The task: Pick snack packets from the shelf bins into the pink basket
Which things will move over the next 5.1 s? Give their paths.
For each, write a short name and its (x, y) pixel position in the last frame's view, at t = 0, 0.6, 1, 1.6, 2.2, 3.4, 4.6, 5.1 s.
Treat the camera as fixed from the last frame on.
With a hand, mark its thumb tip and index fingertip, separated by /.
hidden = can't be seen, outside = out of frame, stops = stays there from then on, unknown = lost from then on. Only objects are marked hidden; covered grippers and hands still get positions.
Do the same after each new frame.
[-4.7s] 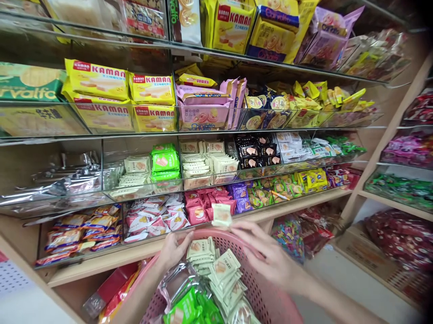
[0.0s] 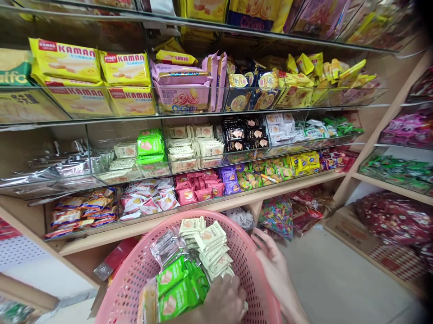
pink plastic basket: (189, 275) (190, 273) (193, 272) (193, 275) (192, 266) (195, 272) (197, 253) (206, 250)
right hand: (253, 247)/(254, 231) (253, 246)/(254, 232) (253, 247)/(254, 231) (253, 246)/(254, 230) (254, 246)/(254, 231) (252, 246)/(254, 232) (258, 243)/(256, 231) (270, 250)/(267, 238)

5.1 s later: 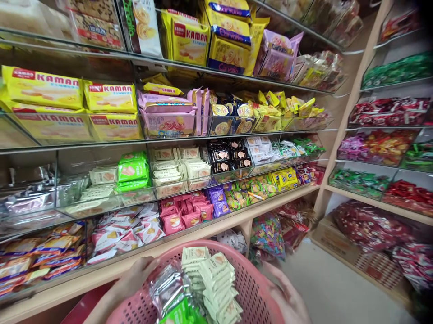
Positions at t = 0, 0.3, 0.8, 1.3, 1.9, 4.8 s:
pink plastic basket: (198, 291) (202, 274) stops

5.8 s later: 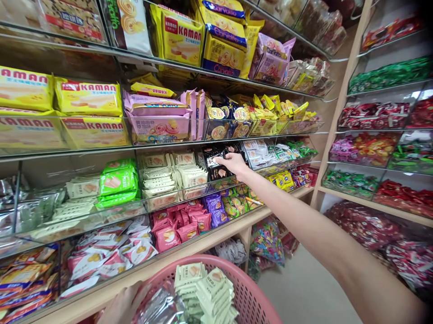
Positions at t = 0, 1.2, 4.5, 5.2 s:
pink plastic basket: hidden (202, 316) (197, 296) (201, 291)
black snack packet: (216, 160) (239, 263) hidden hidden
right hand: (215, 159)/(223, 163) (225, 247)/(226, 251) unknown

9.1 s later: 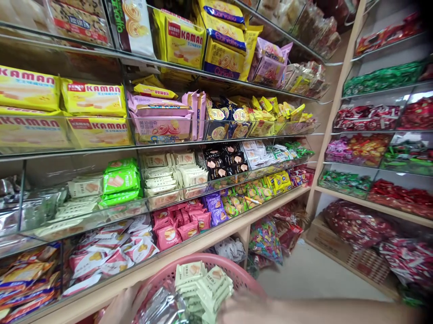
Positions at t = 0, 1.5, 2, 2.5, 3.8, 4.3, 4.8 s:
pink plastic basket: hidden hidden hidden hidden (201, 306) (204, 296) (203, 296)
black snack packet: hidden hidden (229, 150) (235, 172) hidden hidden hidden
right hand: outside/(227, 319) (231, 143)/(230, 142) (231, 145)/(231, 144) (237, 168)/(242, 169) outside unknown

